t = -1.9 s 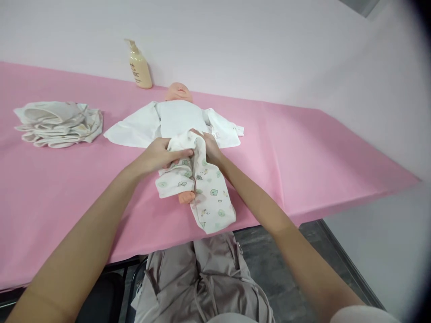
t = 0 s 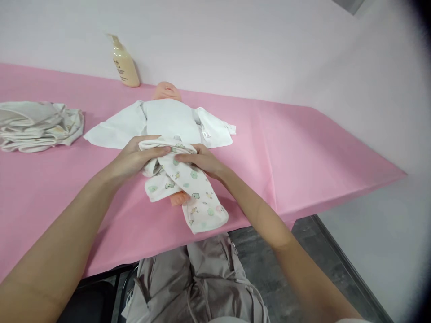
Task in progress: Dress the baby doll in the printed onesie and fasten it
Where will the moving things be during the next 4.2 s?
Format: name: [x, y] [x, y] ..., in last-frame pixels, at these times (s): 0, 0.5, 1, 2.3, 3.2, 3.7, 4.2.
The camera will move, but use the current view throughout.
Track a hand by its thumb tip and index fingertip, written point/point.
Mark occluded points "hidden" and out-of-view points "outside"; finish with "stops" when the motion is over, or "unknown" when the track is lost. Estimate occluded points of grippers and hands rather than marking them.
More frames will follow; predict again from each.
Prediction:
printed baby pants: [183, 178] [178, 175] [175, 174] [172, 165] [173, 166] [172, 164] [173, 167]
left hand: [174, 153]/[171, 152] [176, 149]/[175, 141] [177, 162]/[179, 143] [173, 157]/[171, 131] [178, 160]/[181, 145] [174, 167]/[174, 135] [180, 156]/[181, 146]
right hand: [171, 162]/[176, 158] [176, 174]/[176, 164] [180, 141]/[179, 146] [175, 150]/[176, 149] [183, 167]/[177, 156] [189, 167]/[185, 158] [200, 159]/[195, 152]

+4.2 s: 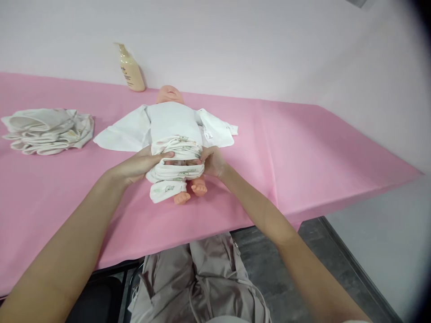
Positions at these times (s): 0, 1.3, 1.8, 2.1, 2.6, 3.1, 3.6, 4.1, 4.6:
printed baby pants: [174, 168] [174, 169] [174, 168] [174, 168] [173, 165] [169, 164] [189, 180] [177, 164] [191, 164]
left hand: [181, 157]/[183, 148] [176, 171]/[181, 136] [171, 172]/[183, 151] [175, 172]/[189, 145] [170, 159]/[152, 169] [168, 153]/[151, 166] [192, 191]/[202, 178] [184, 151]/[182, 141] [193, 175]/[205, 166]
right hand: [200, 160]/[195, 153] [182, 155]/[199, 159] [182, 156]/[196, 160] [182, 161]/[183, 157] [204, 142]/[198, 142] [189, 166]/[190, 144] [183, 154]/[189, 137] [186, 157]/[183, 147] [191, 150]/[190, 153]

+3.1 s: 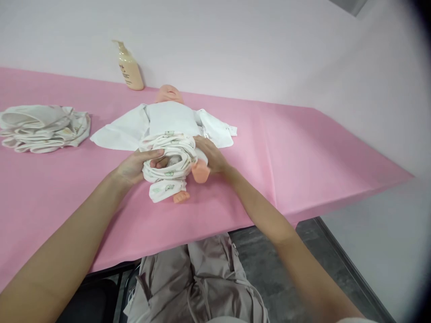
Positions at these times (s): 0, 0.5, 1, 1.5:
printed baby pants: [169, 163] [189, 180] [177, 164] [192, 164]
left hand: [168, 153]/[151, 165] [192, 191]/[202, 178] [185, 151]/[182, 141] [193, 175]/[205, 166]
right hand: [188, 166]/[189, 144] [183, 154]/[189, 137] [185, 157]/[182, 146] [191, 150]/[190, 153]

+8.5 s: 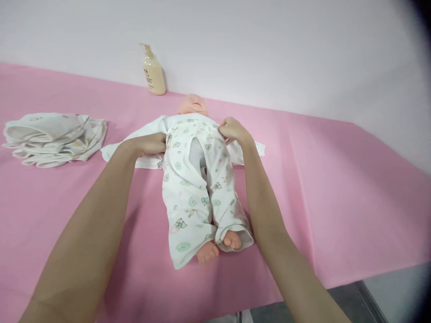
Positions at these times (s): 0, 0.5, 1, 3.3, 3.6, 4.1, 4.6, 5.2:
printed baby pants: [199, 190] [198, 189] [197, 188] [195, 187] [195, 198] stops
printed long-sleeved baby top: [160, 128] [160, 128] [160, 128] [160, 128] [160, 128] [159, 138] [158, 140] [189, 136]
right hand: [220, 135]/[219, 133] [225, 147]/[220, 148] [226, 152]/[222, 146] [219, 130]/[216, 123] [219, 113]/[215, 108] [236, 133]/[239, 136] [243, 140]/[245, 134] [201, 116]/[200, 118]

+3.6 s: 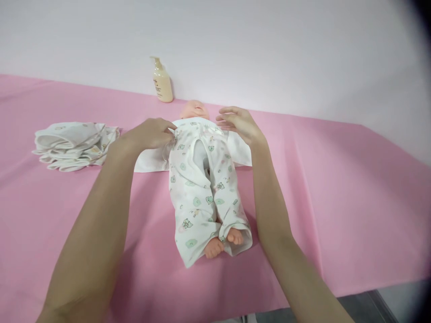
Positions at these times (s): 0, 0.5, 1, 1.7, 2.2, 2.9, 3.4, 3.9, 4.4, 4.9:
printed long-sleeved baby top: [163, 152] [167, 143] [166, 144] [196, 141] [202, 144] [200, 145] [200, 144] [192, 150] [197, 151] [196, 148]
left hand: [169, 138]/[174, 138] [163, 139]/[149, 136] [160, 144]/[146, 129] [193, 120]/[196, 117] [199, 132]/[203, 129] [198, 123]/[198, 127] [192, 122]/[194, 121] [191, 120]/[194, 117] [195, 121]/[199, 116] [194, 123]/[198, 116]
right hand: [224, 119]/[220, 114] [240, 137]/[243, 139] [247, 144]/[249, 138] [207, 122]/[206, 124] [212, 126]/[211, 128] [211, 124]/[210, 128] unknown

